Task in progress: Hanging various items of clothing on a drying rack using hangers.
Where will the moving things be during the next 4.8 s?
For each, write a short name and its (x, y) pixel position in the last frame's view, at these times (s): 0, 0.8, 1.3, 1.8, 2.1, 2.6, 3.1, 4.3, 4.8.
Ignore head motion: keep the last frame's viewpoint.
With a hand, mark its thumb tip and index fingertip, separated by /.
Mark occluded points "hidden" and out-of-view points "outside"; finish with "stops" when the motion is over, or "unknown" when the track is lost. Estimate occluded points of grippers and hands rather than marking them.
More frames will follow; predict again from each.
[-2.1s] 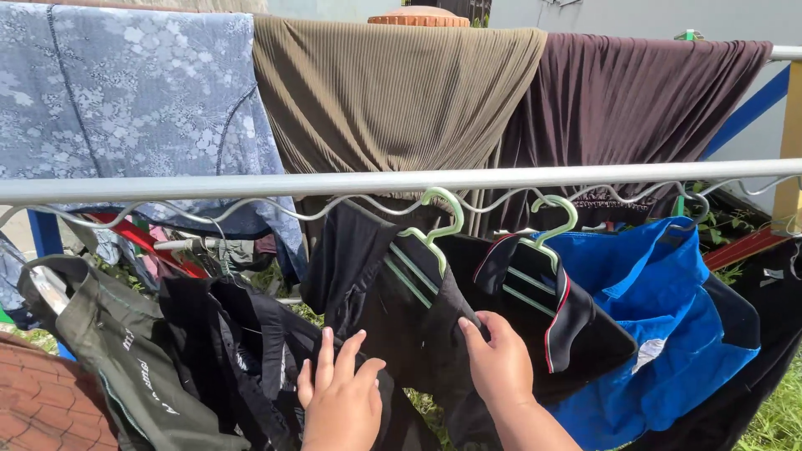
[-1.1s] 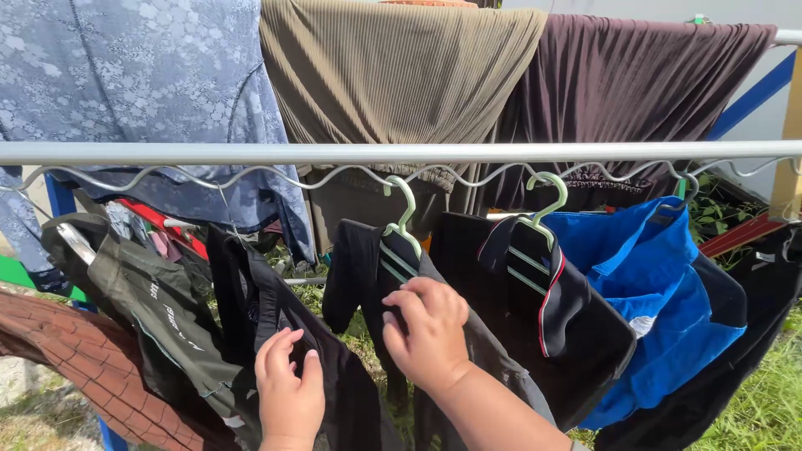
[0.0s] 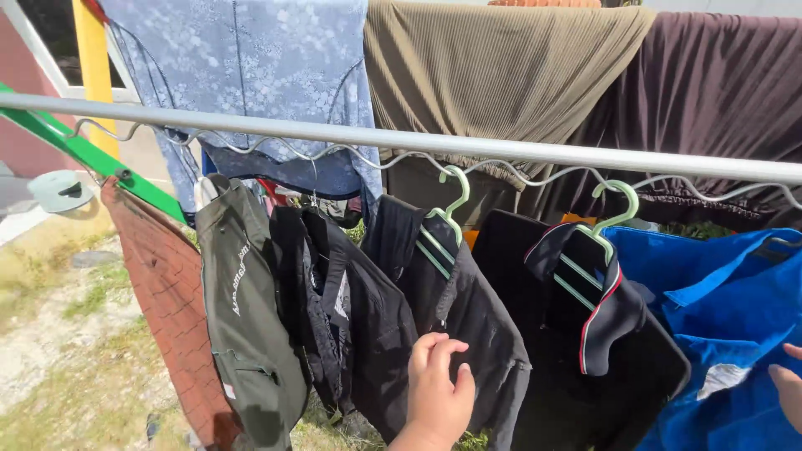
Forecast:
brown checked shirt: (169, 313) (169, 313) (169, 313) (150, 248) (167, 232) (145, 232) (131, 294) (15, 271) (67, 271)
thin wire hanger: hidden hidden hidden hidden (74, 174) (36, 171) (10, 240) (56, 235) (31, 204)
left hand: (462, 368)/(459, 348) (342, 391)/(332, 369) (168, 356)/(176, 327) (121, 272)/(123, 251) (141, 262)/(144, 242) (140, 229)/(103, 207) (86, 237)/(95, 230) outside/(5, 204) (36, 222)/(59, 222)

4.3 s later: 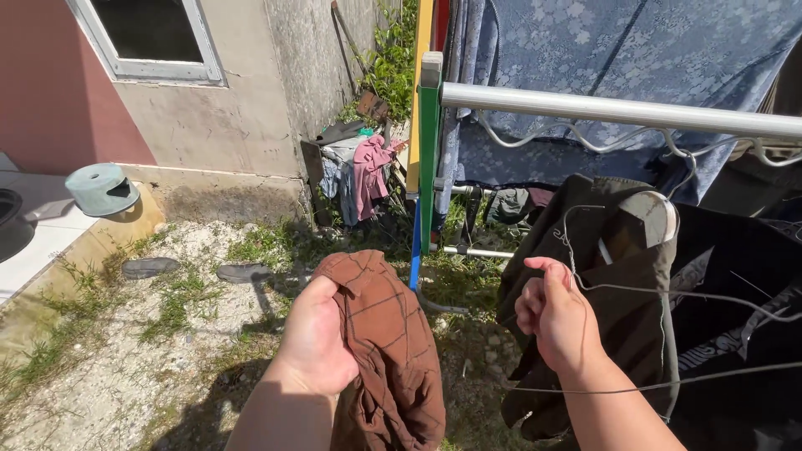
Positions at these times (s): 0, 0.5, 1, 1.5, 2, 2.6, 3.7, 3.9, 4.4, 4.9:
brown checked shirt: (388, 351) (359, 332) (363, 330) (370, 353) (399, 383) (449, 416) outside outside outside outside
thin wire hanger: (652, 326) (494, 270) (545, 243) (587, 327) stops
left hand: (347, 268)/(386, 263) (329, 272)/(357, 269) (343, 278)/(367, 281) (344, 291)/(373, 293) (393, 321)/(416, 320) outside/(515, 386) outside/(493, 425) outside/(501, 429) outside outside
right hand: (552, 268)/(524, 267) (520, 269)/(520, 267) (563, 220)/(576, 233) (549, 263)/(578, 228) (437, 409)/(419, 387) outside outside outside outside outside

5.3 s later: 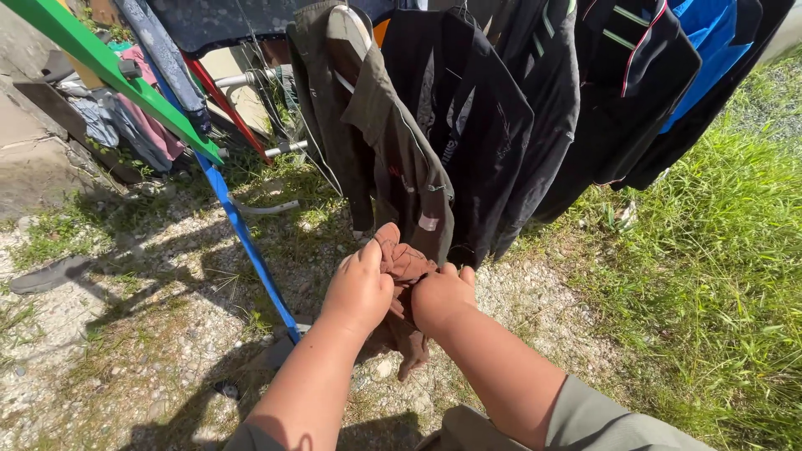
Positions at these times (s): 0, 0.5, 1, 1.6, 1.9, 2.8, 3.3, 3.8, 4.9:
brown checked shirt: (403, 288) (404, 258) (406, 271) (406, 293) (402, 280) (415, 321) (407, 291) (432, 268) (410, 304)
left hand: (380, 272)/(375, 248) (366, 241)/(343, 239) (368, 192)/(363, 180) (358, 238)/(364, 230) (372, 250)/(357, 211) (397, 283)/(406, 249) (383, 274)/(379, 231) (387, 288)/(370, 237) (386, 252)/(368, 249)
right hand: (429, 309)/(424, 305) (461, 154)/(448, 154) (457, 132)/(445, 138) (440, 231)/(423, 224) (459, 237)/(446, 234) (432, 275)/(436, 266) (418, 280)/(414, 266) (507, 154)/(495, 157) (397, 271)/(402, 272)

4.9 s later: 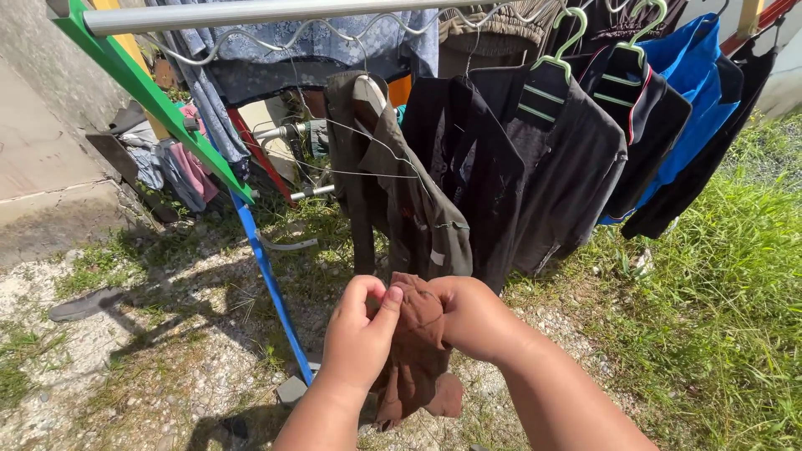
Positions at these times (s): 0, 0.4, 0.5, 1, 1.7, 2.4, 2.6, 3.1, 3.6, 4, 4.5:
brown checked shirt: (417, 345) (417, 334) (415, 334) (413, 337) (422, 358) (427, 385) (420, 373) (414, 335) (418, 333) (415, 331) (426, 298)
left hand: (398, 294)/(381, 291) (407, 318)/(390, 302) (395, 314)/(385, 296) (358, 284)/(358, 281) (404, 314)/(395, 291) (415, 342)/(419, 298) (402, 338)/(406, 293) (431, 344)/(372, 277) (422, 343)/(406, 322) (418, 340)/(401, 314) (419, 329)/(395, 302)
right hand: (406, 312)/(411, 314) (452, 269)/(449, 265) (457, 274)/(458, 274) (463, 252)/(455, 247) (436, 308)/(429, 300) (439, 344)/(440, 328) (422, 337)/(423, 327) (437, 293)/(429, 294) (437, 275)/(442, 294) (421, 273)/(426, 287) (563, 180)/(550, 190)

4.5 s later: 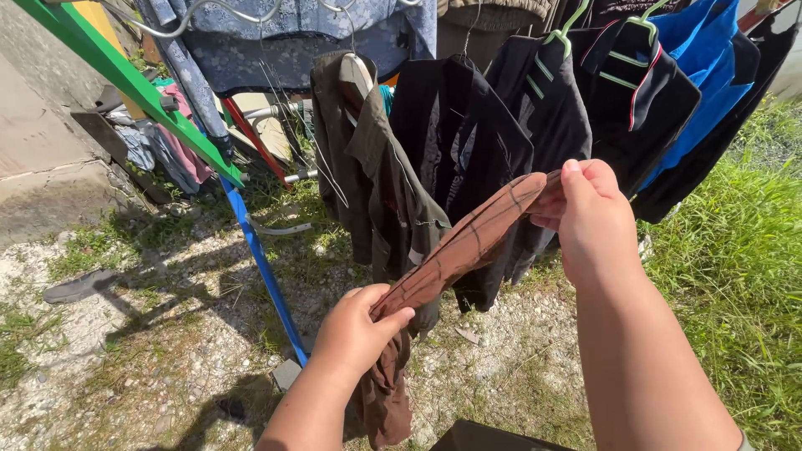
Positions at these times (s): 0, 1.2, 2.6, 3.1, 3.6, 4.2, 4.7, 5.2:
brown checked shirt: (420, 288) (404, 318) (441, 288) (397, 293) (405, 344) (376, 337) (344, 324) (401, 316)
left hand: (413, 319)/(390, 290) (348, 286)/(349, 241) (291, 272)/(297, 263) (195, 226)/(211, 214) (292, 249)/(296, 240) (329, 331)/(322, 322) (308, 242)/(337, 246) (374, 243)/(399, 196)
right hand: (568, 166)/(553, 176) (427, 226)/(418, 219) (613, 185)/(595, 188) (558, 188)/(547, 183) (448, 242)/(467, 169) (356, 262)/(354, 250) (341, 335)/(348, 304) (411, 264)/(404, 261)

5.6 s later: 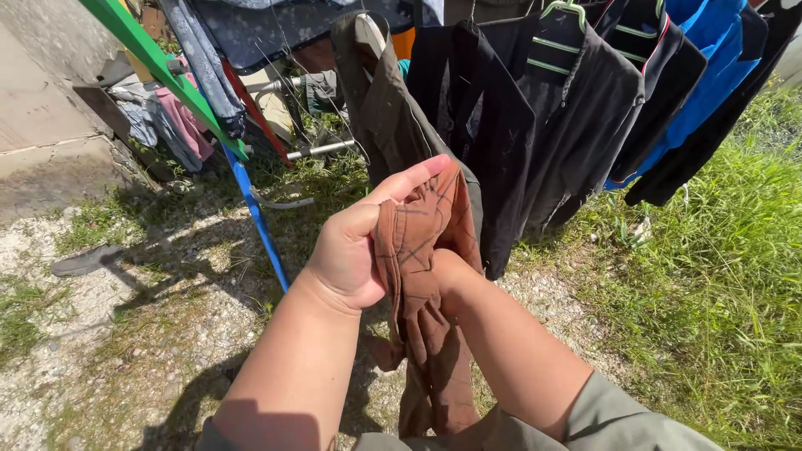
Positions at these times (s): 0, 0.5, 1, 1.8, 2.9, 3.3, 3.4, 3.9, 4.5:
brown checked shirt: (426, 288) (401, 311) (382, 286) (402, 301) (355, 307) (349, 305) (355, 307) (368, 312) (383, 304)
left hand: (398, 208)/(444, 166) (370, 247)/(378, 235) (338, 240)/(328, 246) (410, 259)/(390, 255) (334, 235)/(345, 241) (312, 231)/(324, 239) (323, 235)/(333, 243) (351, 251)/(355, 254) (369, 290)/(367, 253)
right hand: (388, 245)/(392, 211) (409, 273)/(390, 263) (460, 250)/(456, 227) (394, 220)/(401, 207) (373, 280)/(374, 255) (388, 281)/(385, 273) (387, 287)/(385, 279) (372, 300)/(376, 238) (384, 300)/(381, 244)

